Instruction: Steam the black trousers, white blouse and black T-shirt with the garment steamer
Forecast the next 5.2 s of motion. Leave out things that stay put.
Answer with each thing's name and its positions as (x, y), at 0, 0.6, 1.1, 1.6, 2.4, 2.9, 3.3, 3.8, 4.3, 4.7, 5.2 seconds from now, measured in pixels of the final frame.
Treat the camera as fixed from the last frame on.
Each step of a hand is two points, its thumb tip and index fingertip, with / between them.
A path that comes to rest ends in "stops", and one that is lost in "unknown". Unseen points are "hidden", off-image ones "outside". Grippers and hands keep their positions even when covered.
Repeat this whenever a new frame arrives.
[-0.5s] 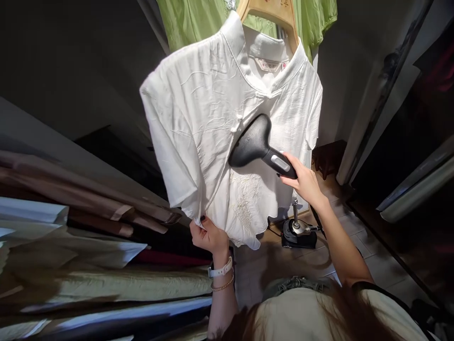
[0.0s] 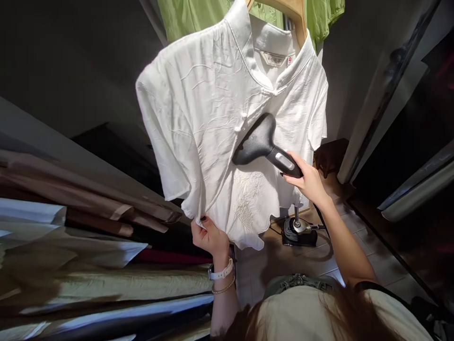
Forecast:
white short-sleeved blouse: (236, 133) (234, 128) (233, 128) (236, 128) (250, 129) (269, 126) (272, 120) (276, 120) (283, 124) (290, 128) (299, 127)
black garment steamer head: (262, 144) (263, 138) (267, 145) (271, 147) (300, 182) (332, 189) (359, 137) (393, 55) (392, 80) (369, 80) (350, 116)
left hand: (201, 216)/(207, 219) (203, 212)/(209, 216) (229, 210)/(220, 214) (233, 216)/(226, 216) (230, 213)/(229, 216) (239, 205)/(238, 205) (257, 204)/(256, 206) (326, 187)/(322, 186) unknown
right hand: (286, 175)/(284, 152) (287, 172)/(286, 149) (282, 180)/(284, 164) (280, 184)/(284, 172) (303, 210)/(308, 200) (329, 219)/(337, 210) (358, 178)/(373, 161) (400, 120)/(416, 87) (414, 125)/(421, 101) (404, 121)/(404, 95) (393, 133)/(386, 115)

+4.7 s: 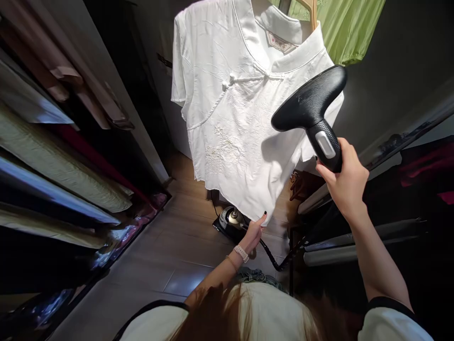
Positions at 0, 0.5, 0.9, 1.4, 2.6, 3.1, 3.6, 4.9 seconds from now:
white short-sleeved blouse: (247, 112) (261, 122) (264, 121) (263, 125) (244, 114) (243, 118) (247, 116) hidden
black garment steamer head: (311, 110) (291, 134) (288, 137) (285, 143) (282, 182) (297, 134) (269, 196) (274, 198)
left hand: (266, 214)/(264, 210) (275, 221)/(271, 219) (276, 221)/(273, 218) (268, 219)/(266, 217) (266, 221)/(264, 221) stops
right hand: (319, 163)/(331, 143) (312, 172)/(315, 153) (307, 171)/(309, 153) (305, 177)/(306, 160) (303, 207)/(302, 192) (314, 175)/(318, 156) (292, 218)/(289, 203) (291, 223)/(291, 208)

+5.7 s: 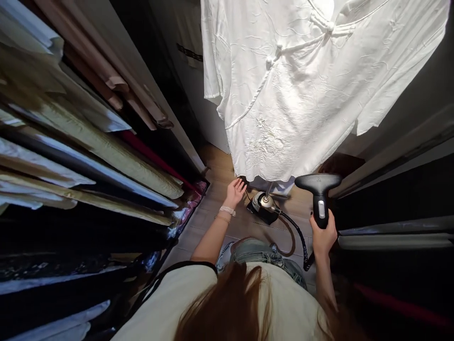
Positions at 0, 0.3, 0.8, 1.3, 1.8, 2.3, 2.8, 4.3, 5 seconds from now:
white short-sleeved blouse: (291, 81) (291, 81) (279, 101) (269, 93) (245, 95) (250, 90) (272, 93) (274, 110) (271, 106)
black garment steamer head: (319, 190) (307, 219) (286, 247) (257, 215) (235, 184) (225, 176) (272, 186) (303, 227) (315, 242)
left hand: (237, 180)/(238, 179) (234, 174)/(233, 171) (221, 175)/(222, 172) (206, 190)/(200, 182) (188, 208)/(188, 197) (188, 213)/(186, 193) (199, 192)/(209, 191) (228, 244)/(244, 241) (224, 206)/(230, 210)
right hand: (314, 215)/(325, 209) (287, 235)/(303, 238) (256, 256)/(275, 263) (237, 241)/(255, 236) (230, 225)/(246, 207) (235, 218)/(242, 196) (254, 231)/(278, 217) (276, 261)/(303, 255) (283, 275)/(311, 273)

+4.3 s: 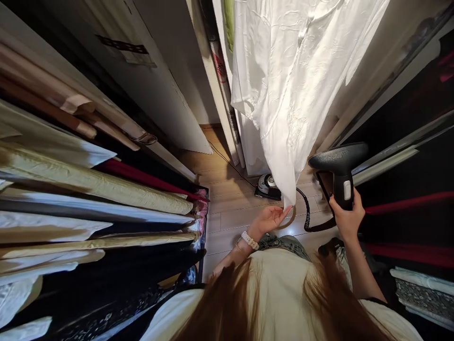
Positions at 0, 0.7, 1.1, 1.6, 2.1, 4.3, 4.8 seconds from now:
white short-sleeved blouse: (291, 81) (284, 78) (281, 69) (263, 72) (261, 66) (275, 82) (269, 80)
black garment steamer head: (340, 167) (350, 174) (326, 168) (292, 158) (233, 156) (245, 163) (242, 165)
left hand: (281, 209)/(289, 204) (260, 186)/(267, 186) (232, 185)/(238, 178) (224, 192)/(215, 180) (213, 201)/(185, 189) (232, 201)/(208, 188) (233, 203)/(206, 189)
right hand: (331, 196)/(345, 185) (338, 203)/(353, 195) (324, 196)/(334, 184) (302, 189)/(308, 172) (266, 178)/(261, 161) (267, 186)/(266, 171) (267, 187)/(264, 172)

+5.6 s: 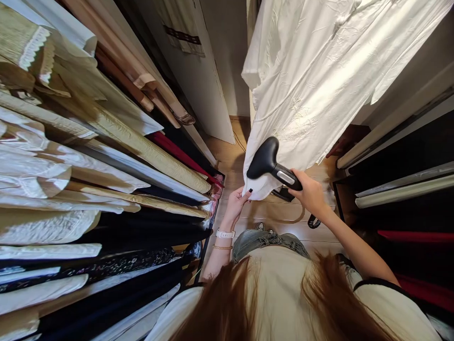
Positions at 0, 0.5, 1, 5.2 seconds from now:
white short-sleeved blouse: (319, 76) (316, 77) (314, 81) (295, 76)
black garment steamer head: (268, 163) (268, 150) (268, 152) (282, 151)
left hand: (253, 191)/(254, 189) (250, 191)/(249, 190) (251, 191)/(249, 190) (244, 180)/(241, 174)
right hand: (293, 184)/(290, 169) (288, 180)/(287, 164) (286, 182)/(287, 167) (280, 179)/(283, 175)

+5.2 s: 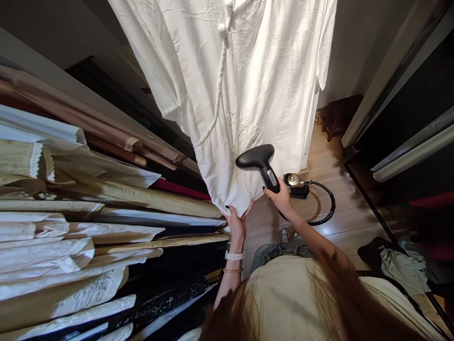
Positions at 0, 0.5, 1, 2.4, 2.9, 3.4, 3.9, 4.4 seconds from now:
white short-sleeved blouse: (241, 90) (228, 91) (224, 91) hidden (224, 53) (214, 54) (205, 55) (195, 57)
black garment steamer head: (259, 162) (252, 164) (250, 169) (261, 145) (248, 162) (241, 160) (249, 141) (256, 110)
left hand: (230, 203)/(230, 196) (234, 208)/(218, 201) (238, 208)/(215, 206) unknown
right hand: (266, 190)/(269, 183) (259, 193)/(264, 188) (256, 195)/(261, 192) (265, 175)/(271, 172) (248, 187)/(254, 185) (245, 184)/(249, 182) (250, 165)/(256, 166) (253, 135)/(260, 139)

